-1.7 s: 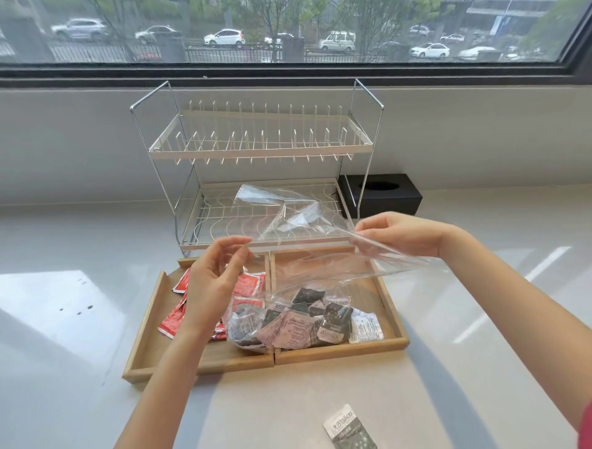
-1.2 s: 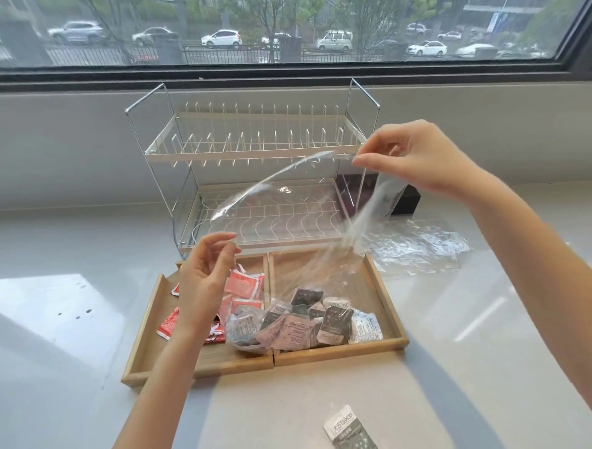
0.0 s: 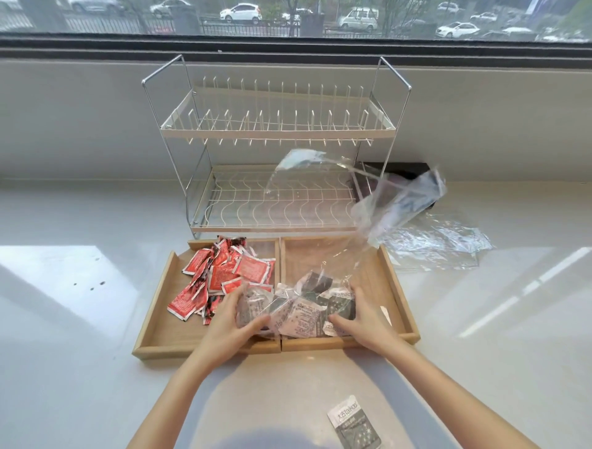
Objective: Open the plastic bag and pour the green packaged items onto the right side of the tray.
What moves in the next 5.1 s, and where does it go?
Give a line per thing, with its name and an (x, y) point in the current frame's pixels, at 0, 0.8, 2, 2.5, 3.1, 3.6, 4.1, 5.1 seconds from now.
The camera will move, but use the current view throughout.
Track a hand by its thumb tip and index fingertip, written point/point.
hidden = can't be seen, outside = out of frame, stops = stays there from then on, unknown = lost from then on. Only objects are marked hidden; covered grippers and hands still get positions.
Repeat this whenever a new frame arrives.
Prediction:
clear plastic zip bag: (324, 250) (343, 201) (369, 269) (370, 251) (357, 244) (355, 227) (359, 196) (313, 169)
bunch of green and white packets: (301, 308) (316, 280) (360, 272) (356, 262) (340, 284) (336, 287) (334, 289) (329, 291)
left hand: (269, 316)/(249, 280) (286, 272)/(273, 259) (301, 273)/(308, 280) (297, 235)/(306, 215) (298, 224)/(293, 186) (274, 153)/(291, 154) (274, 118)/(283, 135) (195, 154)/(232, 157)
right hand: (328, 314)/(346, 278) (354, 277)/(359, 266) (419, 260)/(422, 271) (438, 224)/(437, 237) (435, 206)/(423, 192) (456, 160)/(429, 165) (478, 115)/(467, 116) (433, 176)/(414, 179)

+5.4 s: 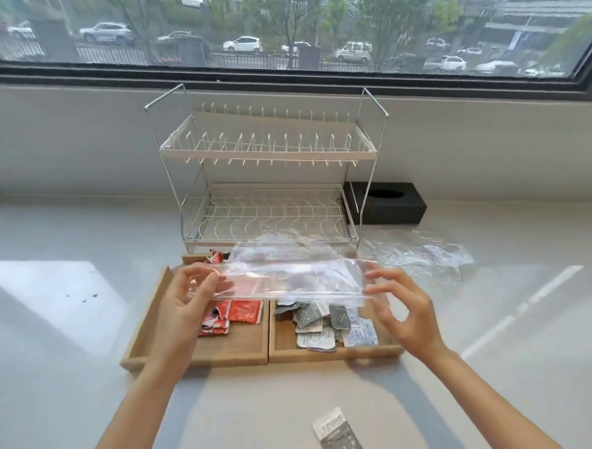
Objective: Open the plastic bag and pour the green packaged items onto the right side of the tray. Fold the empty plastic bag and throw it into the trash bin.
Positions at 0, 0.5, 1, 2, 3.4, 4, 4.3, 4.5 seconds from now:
clear plastic zip bag: (291, 273) (296, 319) (298, 352) (294, 282) (449, 312) (460, 276) (434, 252) (419, 249)
left hand: (222, 278)/(216, 270) (223, 317)/(227, 316) (228, 313)/(232, 314) (221, 271)/(228, 249) (371, 265)/(380, 262) (414, 243)/(401, 227) (409, 224)/(384, 210) (396, 224)/(373, 208)
right hand: (371, 294)/(362, 298) (374, 297)/(368, 312) (366, 327)/(365, 315) (373, 265)/(376, 243) (521, 247)/(535, 245) (522, 238)/(510, 229) (486, 220)/(478, 212) (463, 218)/(459, 210)

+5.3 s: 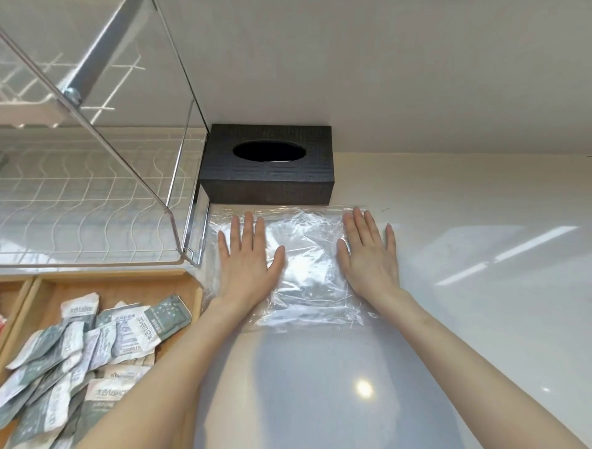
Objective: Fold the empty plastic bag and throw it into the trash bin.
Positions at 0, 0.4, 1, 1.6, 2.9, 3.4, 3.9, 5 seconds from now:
clear plastic zip bag: (298, 267) (295, 272) (281, 283) stops
single green and white packet: outside outside outside outside outside (80, 438) (88, 420) (88, 420)
left hand: (282, 246)/(258, 213) (271, 245)/(252, 208) (164, 385)/(159, 324) outside outside outside/(56, 396) (76, 434)/(78, 364) (238, 403)/(230, 342)
right hand: (342, 237)/(348, 209) (323, 245)/(336, 204) (268, 382)/(284, 310) outside outside outside/(89, 406) (82, 431)/(100, 364) (281, 393)/(291, 324)

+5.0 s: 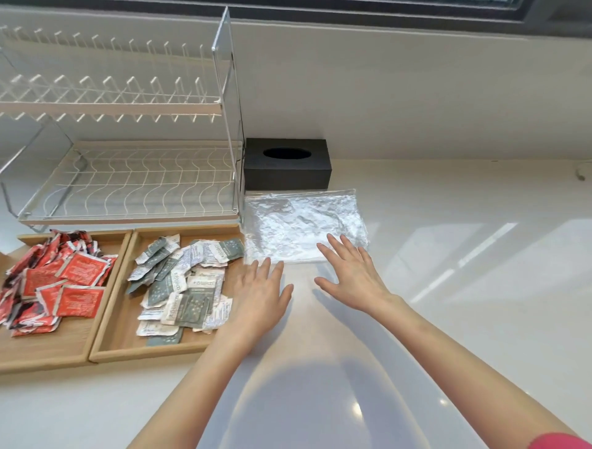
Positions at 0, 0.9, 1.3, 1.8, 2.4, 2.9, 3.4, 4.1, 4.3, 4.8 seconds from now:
clear plastic zip bag: (303, 225) (308, 223) (306, 224) (313, 223) (338, 256) (332, 301) (269, 377) outside outside outside
crinkled clear plastic bag: hidden hidden hidden (331, 258) (336, 290) (330, 311) (267, 386) outside outside outside
left hand: (290, 280)/(279, 252) (296, 278)/(301, 257) (294, 266)/(300, 257) (288, 250)/(295, 250) (318, 256)/(275, 252) (289, 305)/(291, 295) (213, 390)/(213, 363) outside outside outside
right hand: (315, 274)/(317, 238) (317, 206)/(312, 189) (319, 210)/(320, 194) (338, 215)/(339, 215) (362, 263)/(364, 254) (374, 285)/(370, 281) (317, 338)/(318, 334) outside outside outside

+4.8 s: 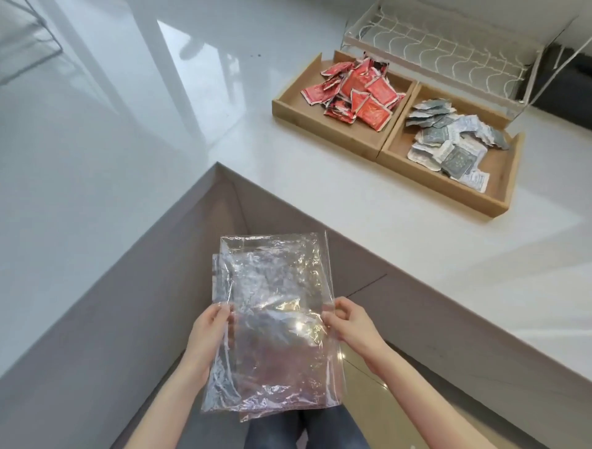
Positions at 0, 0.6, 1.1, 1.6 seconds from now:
clear plastic zip bag: (278, 322) (266, 324) (262, 308) (261, 299)
crinkled clear plastic bag: (273, 333) (262, 330) (260, 312) (261, 303)
left hand: (230, 305)/(242, 308) (234, 318)/(234, 316) (241, 307)/(238, 304) (244, 300)/(242, 298)
right hand: (323, 315)/(322, 317) (294, 306)/(297, 297) (285, 297)/(286, 293) (282, 288)/(285, 286)

